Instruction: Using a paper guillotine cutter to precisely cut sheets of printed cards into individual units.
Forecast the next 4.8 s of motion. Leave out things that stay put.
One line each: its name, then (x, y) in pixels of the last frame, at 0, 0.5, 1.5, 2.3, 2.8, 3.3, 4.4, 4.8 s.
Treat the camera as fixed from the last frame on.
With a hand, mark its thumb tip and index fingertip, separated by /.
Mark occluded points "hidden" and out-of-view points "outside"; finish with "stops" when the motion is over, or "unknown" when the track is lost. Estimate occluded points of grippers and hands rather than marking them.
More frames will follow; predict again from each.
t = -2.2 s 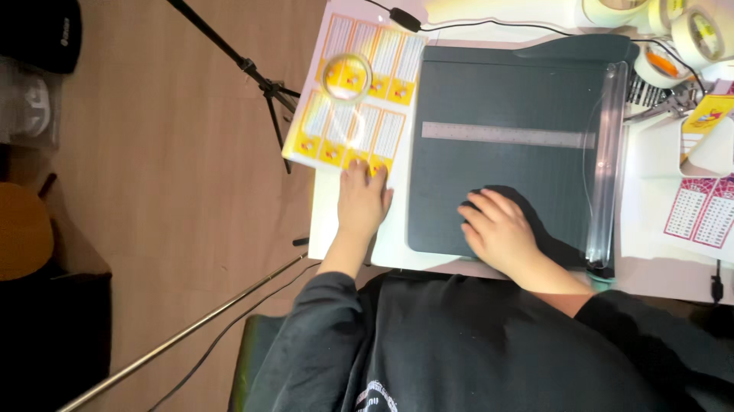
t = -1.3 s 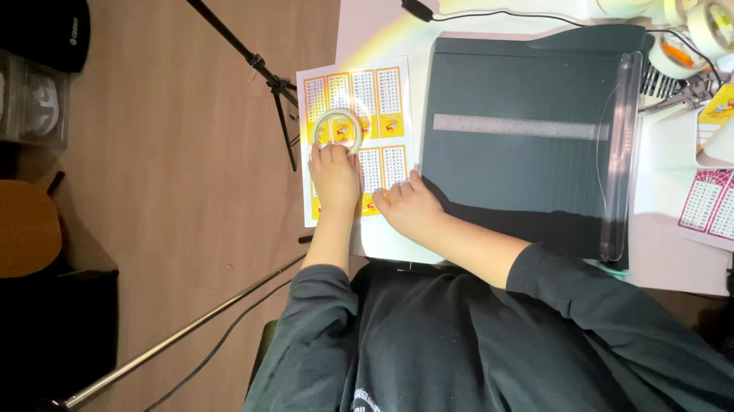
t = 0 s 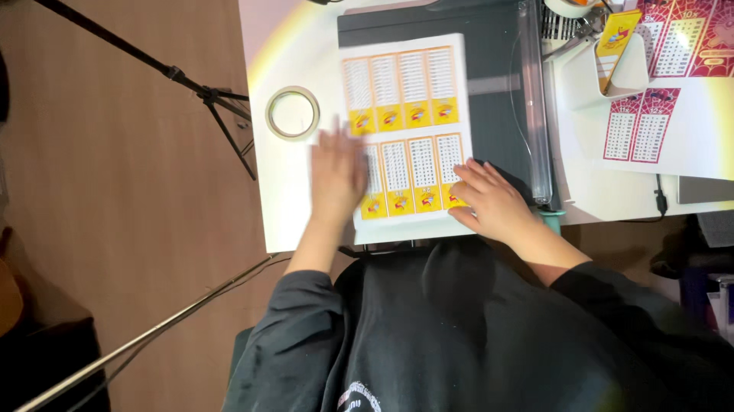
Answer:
sheet of yellow printed cards: (406, 135) (402, 151) (410, 181) (398, 202) (401, 181) (423, 170) (431, 180) (379, 168)
thin roll of tape: (292, 113) (292, 113) (292, 113) (292, 113) (292, 113) (292, 113) (538, 159) (533, 89)
gray paper guillotine with teal handle: (445, 114) (445, 114) (420, 167) (405, 177) (413, 196) (428, 159) stops
left hand: (361, 159)/(355, 137) (467, 213)/(462, 181) (479, 185)/(465, 157) (465, 185)/(445, 158) (476, 158)/(449, 129) (335, 156)/(321, 129) (477, 212)/(454, 170) (380, 201)/(348, 171)
right hand: (451, 211)/(452, 188) (492, 171)/(495, 150) (515, 247)/(528, 202) (533, 223)/(530, 170) (601, 201)/(576, 158) (528, 182)/(533, 159) (563, 148)/(544, 148) (541, 100)/(564, 94)

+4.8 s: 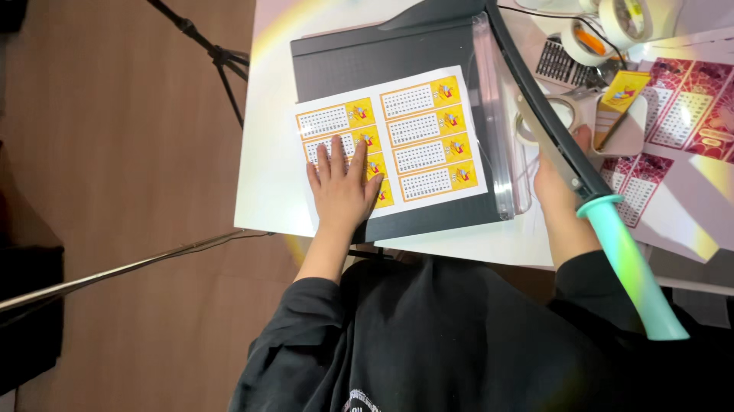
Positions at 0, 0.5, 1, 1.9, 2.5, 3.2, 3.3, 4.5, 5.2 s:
sheet of yellow printed cards: (388, 149) (404, 116) (393, 126) (382, 136) (387, 145) (389, 141) stops
thin roll of tape: (546, 119) (532, 102) stops
gray paper guillotine with teal handle: (397, 126) (395, 90) (387, 99) (355, 92) (378, 115) stops
left hand: (380, 177)/(361, 144) (346, 145)/(315, 126) (337, 156)/(316, 139) (433, 111)/(428, 81) (434, 117)/(439, 87) stops
right hand: (560, 134)/(588, 136) (490, 140)/(495, 123) (481, 139)/(485, 121) (540, 163)/(529, 150) (470, 72)/(473, 66) (455, 65)/(462, 56) (455, 68)/(462, 58) (468, 161)/(477, 156) (471, 159)/(477, 155)

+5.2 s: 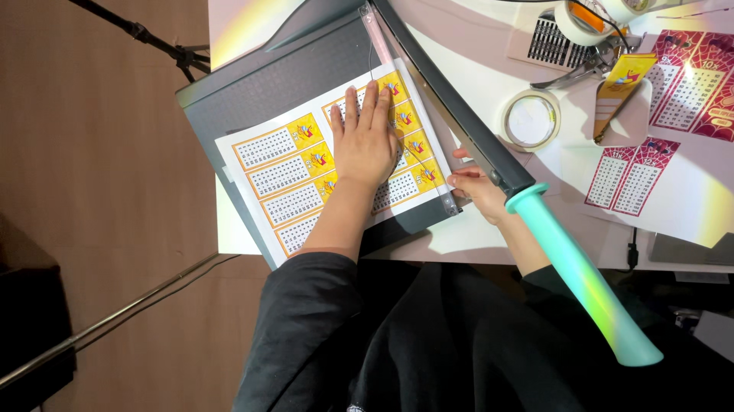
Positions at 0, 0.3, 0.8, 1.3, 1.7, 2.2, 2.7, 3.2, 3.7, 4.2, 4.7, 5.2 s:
right hand: (442, 174)/(447, 167) (443, 176)/(449, 159) (443, 180)/(448, 159) (445, 180)/(449, 158) (483, 167)/(490, 140) (522, 256)/(514, 215) (518, 255)/(512, 220) (509, 255)/(503, 222) (498, 253)/(497, 219) (496, 253)/(491, 225) (555, 253)/(546, 216) (523, 263)/(519, 229)

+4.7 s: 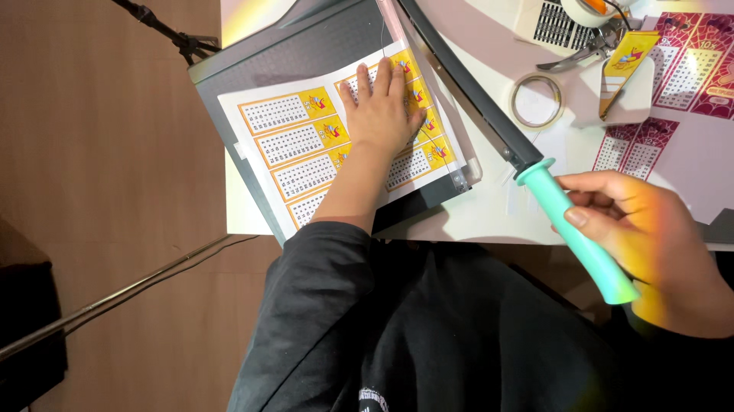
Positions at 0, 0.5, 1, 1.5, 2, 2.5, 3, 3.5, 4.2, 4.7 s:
sheet of yellow printed cards: (342, 133) (343, 127) (344, 135) (343, 135) (343, 135) (344, 134) (347, 149) (344, 149) (341, 133) (351, 149)
left hand: (424, 109)/(397, 65) (424, 102)/(406, 64) (424, 110)/(403, 67) (424, 109)/(403, 67) (424, 108)/(404, 67) (426, 109)/(403, 67) (424, 102)/(397, 62) (343, 126)/(321, 98) (369, 182)/(334, 147) (366, 173)/(346, 145)
right hand: (571, 218)/(560, 184) (535, 236)/(529, 203) (525, 239)/(520, 212) (516, 238)/(511, 211) (503, 232)/(498, 209) (521, 234)/(516, 209) (454, 210)/(449, 202) (388, 196)/(400, 161) (398, 195)/(409, 171) (430, 175)/(433, 147)

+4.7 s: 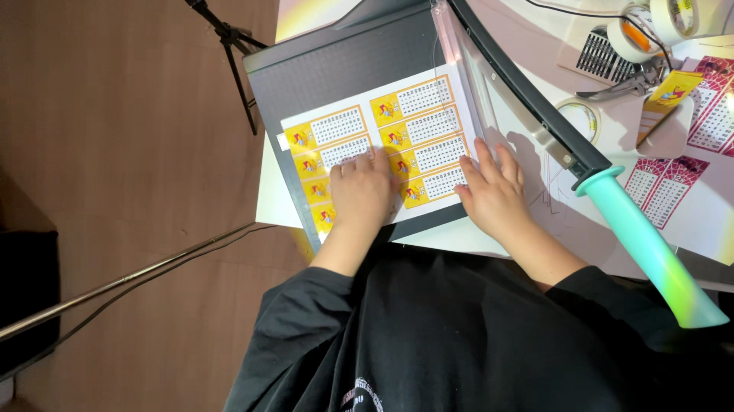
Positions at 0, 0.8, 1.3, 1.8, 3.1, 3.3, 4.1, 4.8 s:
left hand: (397, 179)/(381, 150) (454, 159)/(436, 118) (447, 155)/(440, 111) (449, 152)/(454, 115) stops
right hand: (458, 187)/(464, 161) (489, 105)/(497, 95) (461, 70)/(471, 63) (460, 65)/(473, 58) (457, 63)/(467, 56) (455, 63)/(464, 57) (473, 134)/(479, 119) (490, 178)/(494, 158)

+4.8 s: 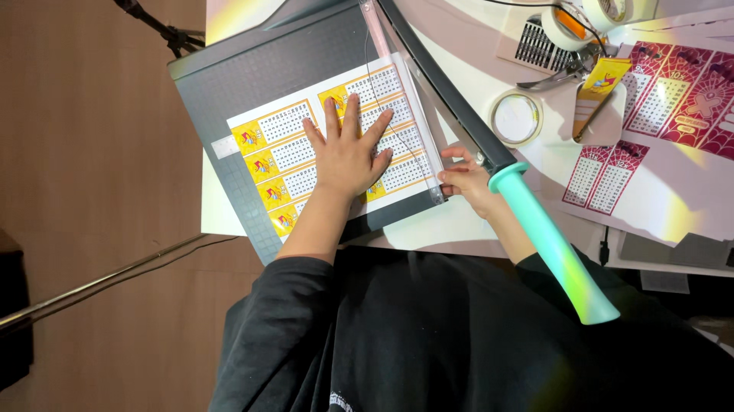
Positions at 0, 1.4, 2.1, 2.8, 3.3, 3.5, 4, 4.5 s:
right hand: (438, 175)/(442, 154) (439, 174)/(443, 155) (567, 189)/(541, 169) (498, 258)/(492, 225) (485, 258)/(481, 225) (483, 258)/(481, 222) (469, 251)/(472, 221) (516, 257)/(512, 220)

